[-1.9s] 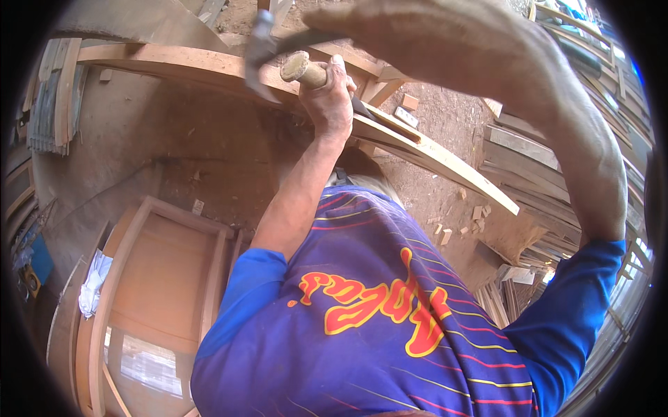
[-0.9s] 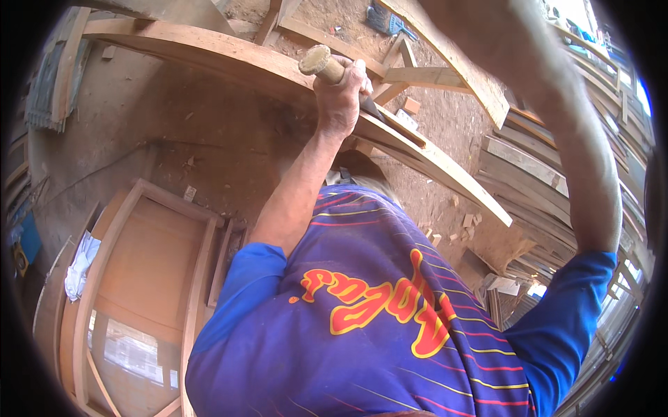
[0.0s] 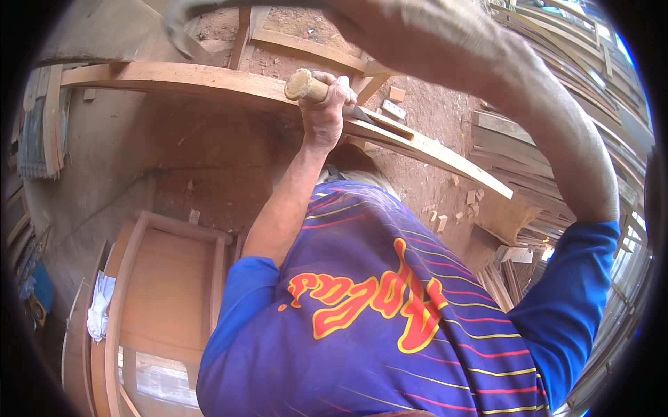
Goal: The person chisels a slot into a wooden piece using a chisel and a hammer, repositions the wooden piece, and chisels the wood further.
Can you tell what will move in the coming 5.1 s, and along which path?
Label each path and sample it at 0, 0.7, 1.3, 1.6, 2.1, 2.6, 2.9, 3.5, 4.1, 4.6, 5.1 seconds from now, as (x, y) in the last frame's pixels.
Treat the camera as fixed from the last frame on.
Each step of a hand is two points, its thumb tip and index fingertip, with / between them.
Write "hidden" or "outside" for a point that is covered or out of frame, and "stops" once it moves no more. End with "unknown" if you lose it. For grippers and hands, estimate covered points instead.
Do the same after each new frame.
claw hammer with black handle: (245, 3) (384, 62) (400, 81) (451, 84) (458, 167) (468, 169) (506, 173) (538, 200) (524, 230) (542, 234) (523, 149)
wooden-handled chisel: (334, 100) (338, 106) (328, 109) (344, 105) (436, 132) (420, 120) (442, 120) (453, 127) (412, 110) (453, 138) (459, 138)
left hand: (346, 85)/(339, 86) (348, 89)/(345, 96) (329, 90)/(325, 81) (346, 91)/(345, 94) (440, 125)/(430, 123) (441, 123)/(449, 115) (459, 134)/(468, 120) (471, 141)/(470, 119) (430, 120)/(427, 121) (468, 148)/(471, 132) (476, 152)/(473, 135)
right hand: (355, 41)/(327, 24) (384, 71)/(344, 47) (387, 91)/(364, 64) (454, 113)/(455, 85) (451, 174)/(454, 163) (462, 183)/(470, 167) (486, 198)/(509, 174) (519, 213)/(536, 199) (511, 223)/(516, 214) (516, 222)/(528, 210) (492, 143)/(509, 138)

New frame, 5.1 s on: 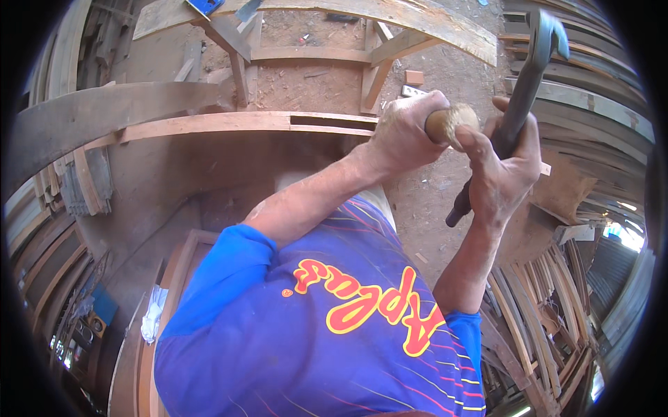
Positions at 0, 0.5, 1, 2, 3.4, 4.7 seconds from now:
claw hammer with black handle: (514, 120) (507, 97) (527, 153) (477, 156) (516, 140) (514, 160)
wooden-handled chisel: (423, 125) (432, 136) (441, 150) (415, 140) (436, 143) (443, 148)
left hand: (459, 136)/(447, 115) (467, 141)/(457, 131) (473, 161)/(472, 152) (443, 153)/(444, 144) (465, 152)/(465, 129) (464, 156)/(466, 144)
right hand: (458, 124)/(492, 109) (474, 129)/(499, 112) (496, 161)/(504, 152) (470, 151)/(468, 153) (478, 167)/(511, 121) (489, 160)/(506, 147)

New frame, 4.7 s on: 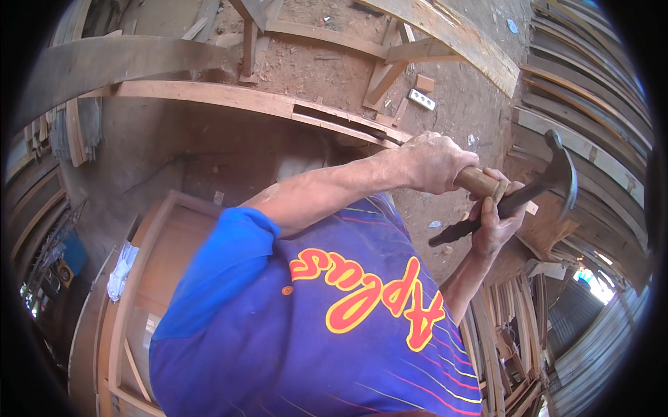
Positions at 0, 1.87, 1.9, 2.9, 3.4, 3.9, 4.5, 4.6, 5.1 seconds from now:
claw hammer with black handle: (511, 202) (495, 216) (497, 215) (492, 157) (457, 41) (468, 45) stops
wooden-handled chisel: (444, 168) (436, 167) (438, 167) (414, 170) (424, 168) (430, 161) (416, 178) (416, 181) (359, 147)
left hand: (463, 181)/(467, 169) (456, 184)/(460, 171) (458, 186)/(461, 172) (433, 187)/(441, 171) (441, 185)/(446, 169) (443, 171)/(455, 155) (433, 187)/(439, 173) (436, 191)/(443, 179) (397, 165)/(394, 145)
right hand: (487, 193)/(506, 183) (478, 195)/(497, 193) (479, 196)/(497, 194) (494, 131)/(489, 131) (455, 39)/(454, 26) (515, 171)/(488, 133) (448, 211)/(469, 211) (445, 214)/(467, 214) (390, 163)/(412, 165)

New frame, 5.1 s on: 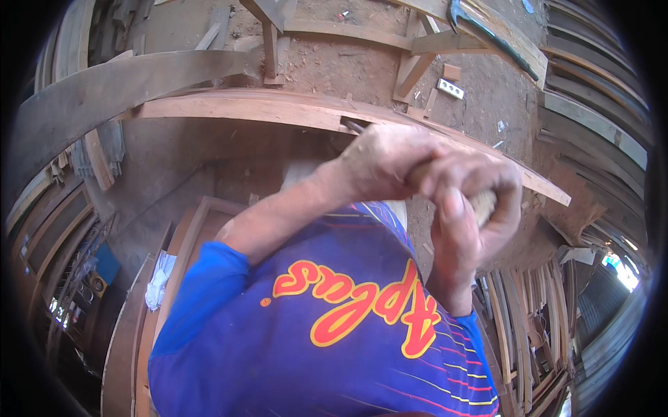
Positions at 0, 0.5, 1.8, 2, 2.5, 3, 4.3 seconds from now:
wooden-handled chisel: (417, 170) (396, 200) (448, 147) (431, 140) (451, 146) (473, 160) (434, 149)
left hand: (448, 180)/(446, 163) (420, 189)/(418, 179) (445, 148)/(453, 141) (435, 147)/(443, 135) (466, 148)/(468, 140) (481, 162)/(483, 157) (435, 155)/(451, 139)
right hand: (454, 194)/(473, 195) (368, 203)/(390, 192) (475, 160)/(475, 144) (459, 160)/(460, 142) (483, 174)/(475, 146) (499, 189)/(496, 168) (461, 174)/(463, 155)

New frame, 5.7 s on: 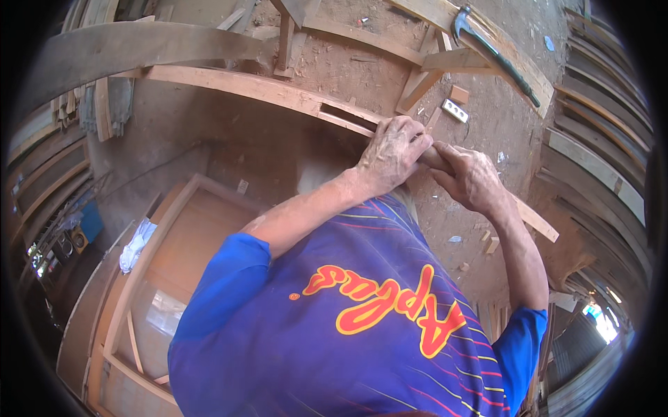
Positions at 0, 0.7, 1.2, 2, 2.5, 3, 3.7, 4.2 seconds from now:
wooden-handled chisel: (415, 148) (441, 172) (416, 153) (422, 159) (433, 151) (440, 174) (427, 158) (407, 152)
left hand: (413, 162)/(427, 142) (454, 192)/(475, 178) (416, 164)/(429, 146) (428, 167)/(445, 153) (445, 183)/(465, 171) (450, 191)/(468, 174) (424, 165)/(439, 149) (415, 162)/(431, 146)
right hand: (437, 175)/(437, 145) (474, 213)/(480, 180) (438, 179)/(439, 152) (444, 185)/(452, 167) (461, 210)/(467, 177) (474, 217)/(481, 186) (442, 182)/(447, 160) (446, 192)/(452, 165)

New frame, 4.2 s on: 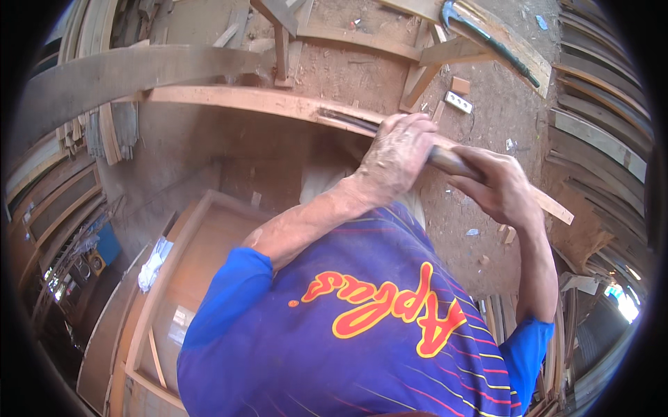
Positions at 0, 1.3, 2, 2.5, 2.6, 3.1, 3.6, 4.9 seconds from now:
wooden-handled chisel: (412, 146) (445, 156) (448, 159) (416, 145) (416, 149) (457, 174) (416, 146) (501, 164)
left hand: (422, 155)/(436, 137) (455, 178)/(482, 163) (446, 167)/(459, 150) (416, 153)/(426, 137) (425, 160)/(437, 142) (465, 193)/(479, 177) (417, 155)/(428, 137) (346, 138)/(350, 120)
right hand: (455, 183)/(459, 155) (483, 208)/(488, 172) (458, 178)/(464, 160) (440, 171)/(450, 156) (448, 178)/(454, 157) (492, 212)/(499, 187) (437, 168)/(446, 154) (521, 220)/(527, 197)

